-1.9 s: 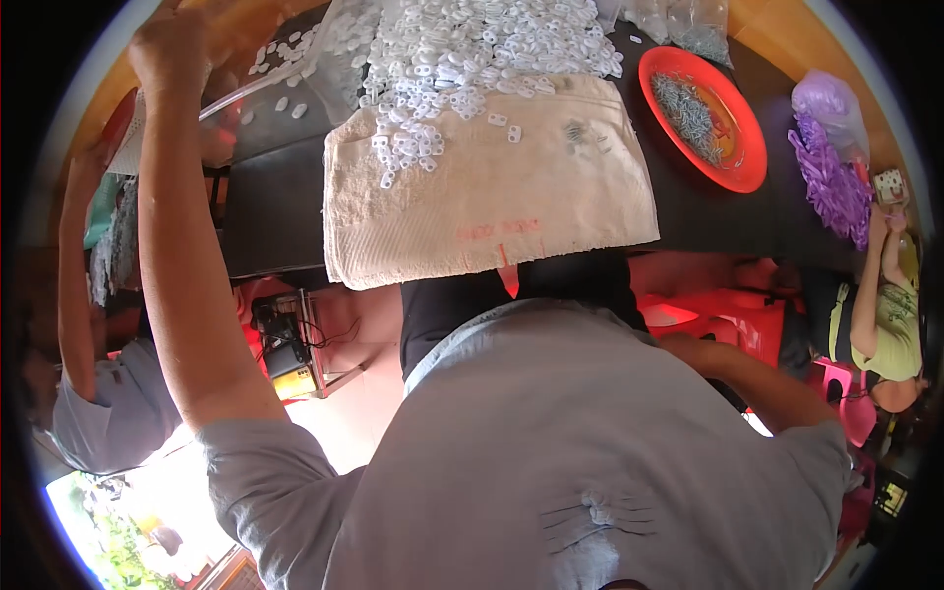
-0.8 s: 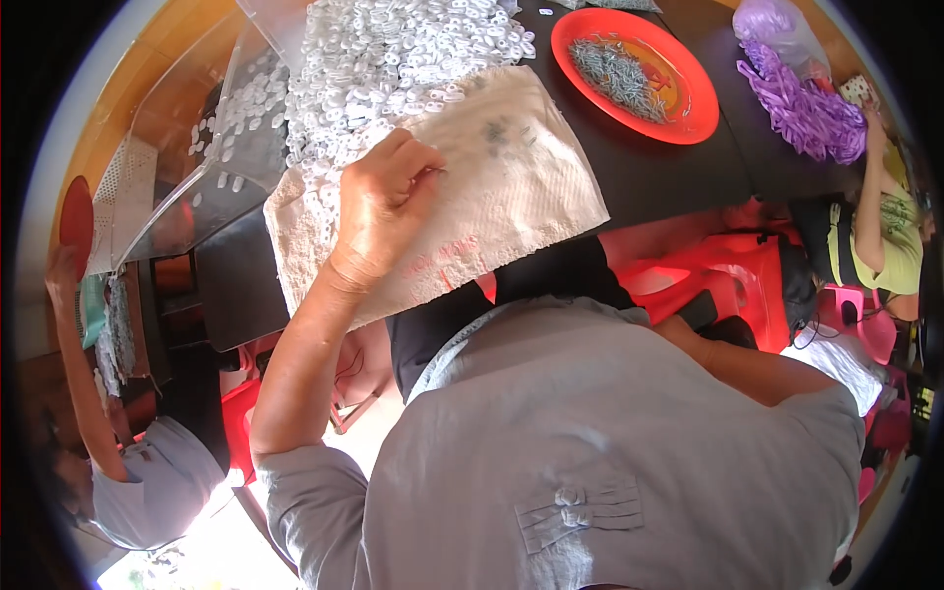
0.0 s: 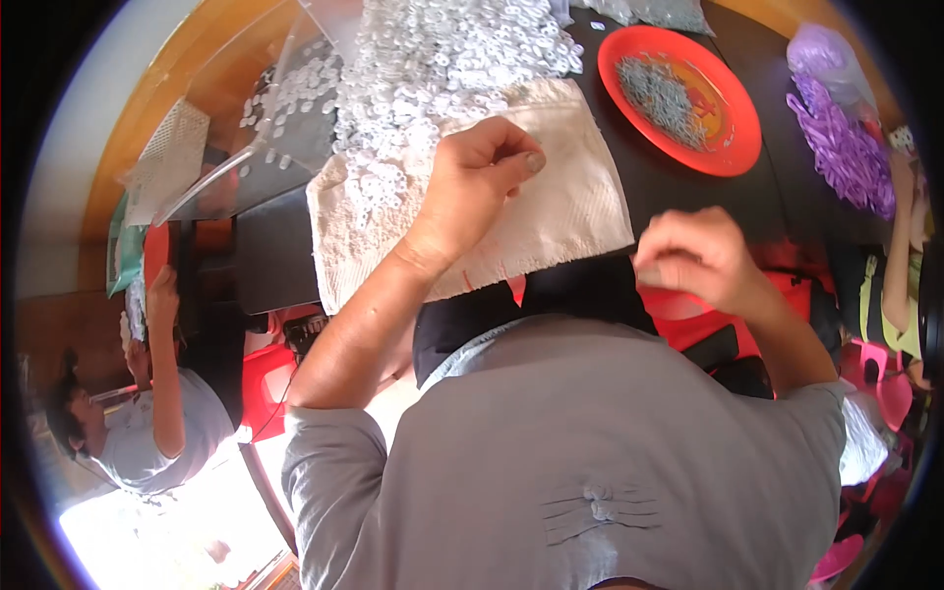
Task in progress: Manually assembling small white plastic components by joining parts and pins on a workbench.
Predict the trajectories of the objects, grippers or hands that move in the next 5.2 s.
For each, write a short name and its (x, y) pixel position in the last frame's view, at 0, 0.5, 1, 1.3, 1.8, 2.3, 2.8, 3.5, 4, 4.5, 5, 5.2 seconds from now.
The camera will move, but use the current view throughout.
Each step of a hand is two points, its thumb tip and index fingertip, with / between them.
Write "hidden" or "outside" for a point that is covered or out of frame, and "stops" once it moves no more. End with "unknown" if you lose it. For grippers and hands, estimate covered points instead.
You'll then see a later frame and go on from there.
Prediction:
small metal pin: hidden (557, 159) (554, 168) (498, 177) hidden hidden hidden hidden (455, 136) stops
left hand: (530, 162)/(529, 159) (544, 151)/(551, 159) (543, 164)/(553, 171) (486, 175)/(501, 181) (414, 158)/(422, 161) (465, 157)/(458, 150) (441, 140)/(445, 141) (437, 144)/(443, 142) stops
right hand: (650, 264)/(648, 258) (572, 159)/(555, 141) (566, 168)/(561, 157) (513, 177)/(506, 167) (458, 131)/(456, 133) (468, 132)/(464, 133) stops

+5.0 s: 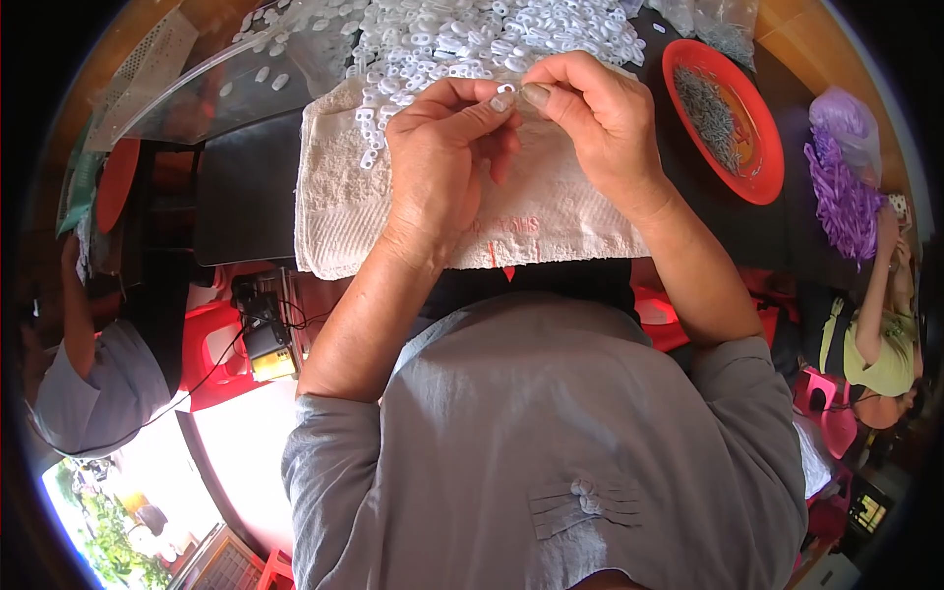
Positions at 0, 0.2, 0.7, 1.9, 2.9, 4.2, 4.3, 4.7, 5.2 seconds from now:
white plastic piece with holes: (506, 91) (509, 93) (505, 95) (516, 99) (503, 97) (461, 84) stops
white plastic cover piece: hidden hidden hidden hidden hidden (520, 62) (522, 64) (525, 82) (529, 107)
left hand: (499, 96)/(501, 94) (501, 96)/(503, 97) (500, 99)/(497, 99) (501, 96)/(503, 102) (495, 99)/(498, 103) (459, 87)/(465, 94) stops
right hand: (539, 88)/(536, 80) (539, 90)/(535, 82) (537, 93)/(534, 86) (549, 101)/(542, 90) (530, 93)/(531, 92) (534, 60)/(526, 52) (533, 61)/(528, 55) (552, 100)/(541, 92) (553, 96)/(554, 89)

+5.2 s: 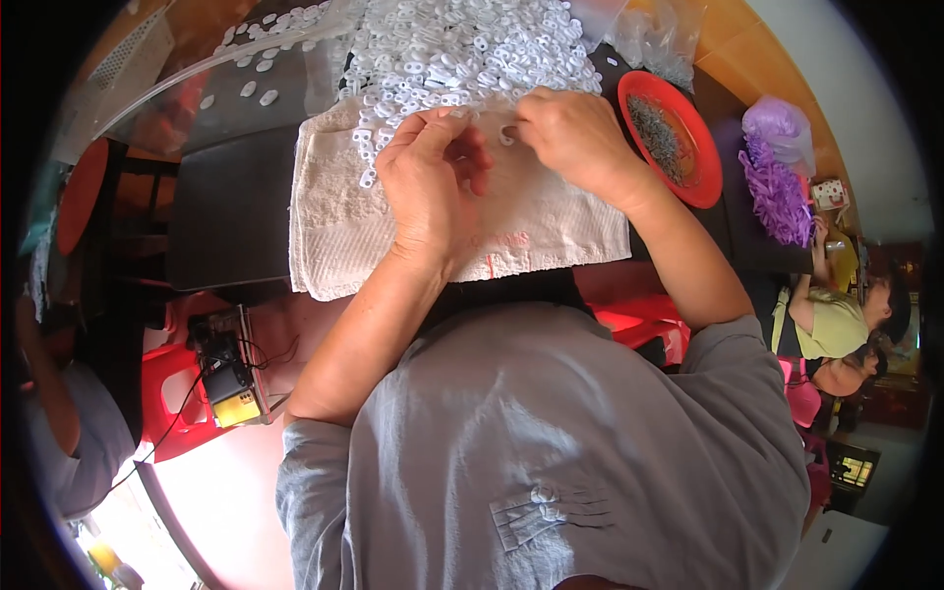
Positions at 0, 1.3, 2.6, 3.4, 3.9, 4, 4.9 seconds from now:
white plastic piece with holes: (459, 112) (488, 116) hidden (499, 116) (500, 115) (502, 117) hidden
white plastic cover piece: (506, 136) (492, 114) (506, 105) (503, 109) (504, 111) (505, 113) hidden
left hand: (455, 116)/(460, 120) (479, 117)/(482, 125) (478, 113)/(480, 123) (495, 123)/(489, 131) (492, 120)/(493, 131) (491, 120)/(494, 132) (442, 104)/(445, 114)
right hand: (529, 126)/(528, 120) (512, 114)/(501, 109) (514, 109)/(501, 92) (515, 106)/(505, 115) (515, 116)/(507, 130) (515, 117)/(509, 132) (496, 153)/(497, 147)

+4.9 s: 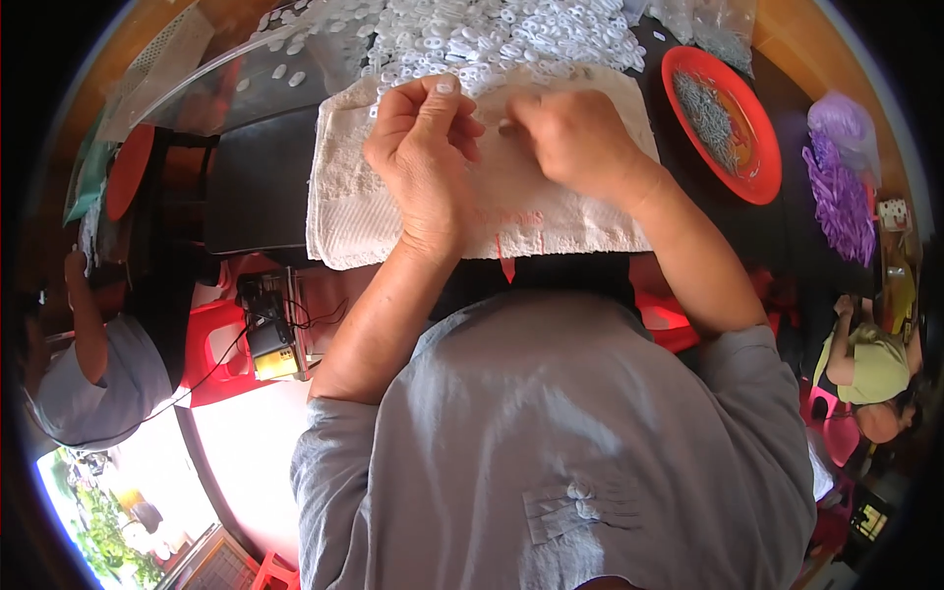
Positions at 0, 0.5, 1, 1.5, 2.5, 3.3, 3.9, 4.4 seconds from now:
left hand: (445, 80)/(452, 90) (454, 88)/(457, 96) (519, 121)/(514, 94) (539, 132)/(522, 109) (436, 3)/outside (580, 159)/(578, 144) (591, 113)/(590, 108) (487, 103)/(478, 70)
right hand: (517, 129)/(520, 123) (531, 153)/(516, 142) (531, 93)/(550, 116) (538, 105)/(553, 130) outside (785, 565)/(743, 574) (782, 299)/(748, 274) (525, 108)/(503, 93)

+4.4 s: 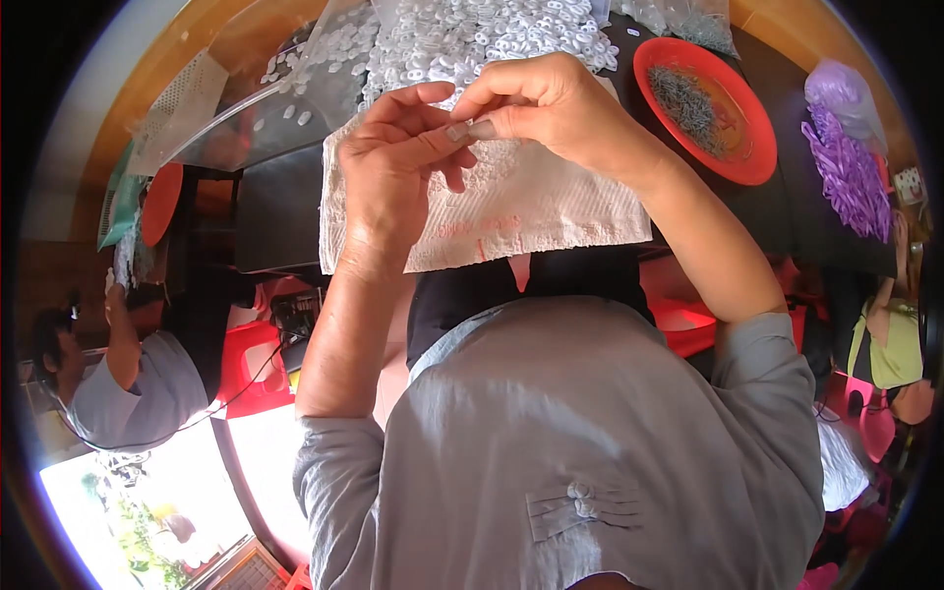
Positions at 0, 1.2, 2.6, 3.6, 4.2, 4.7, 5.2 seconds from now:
white plastic piece with holes: hidden hidden (490, 104) (472, 107) stops
small metal pin: (468, 125) hidden hidden (483, 100) (483, 103) stops
left hand: (455, 123)/(447, 95) (470, 130)/(472, 121) (485, 111)/(482, 105) (463, 110)/(468, 109) stops
right hand: (488, 122)/(467, 113) (505, 94)/(507, 98) (500, 93)/(496, 95) (502, 99)/(499, 94) stops

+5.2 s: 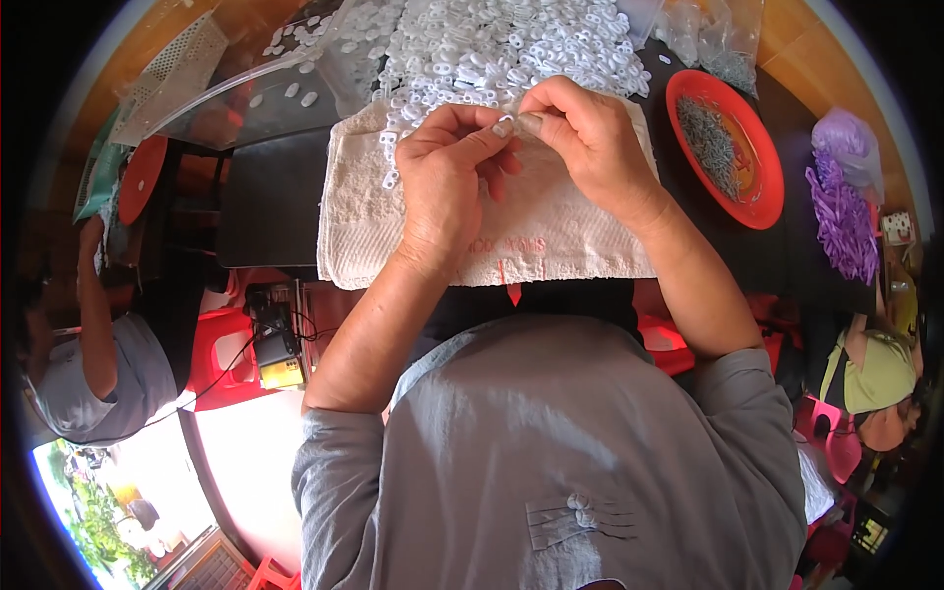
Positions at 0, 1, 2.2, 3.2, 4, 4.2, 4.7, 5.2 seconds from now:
right hand: (544, 118)/(537, 111) (540, 123)/(534, 116) (532, 123)/(521, 119) (528, 122)/(530, 124) (538, 115)/(527, 104) (535, 116)/(528, 108) (528, 118)/(526, 113) (524, 129)/(520, 130)

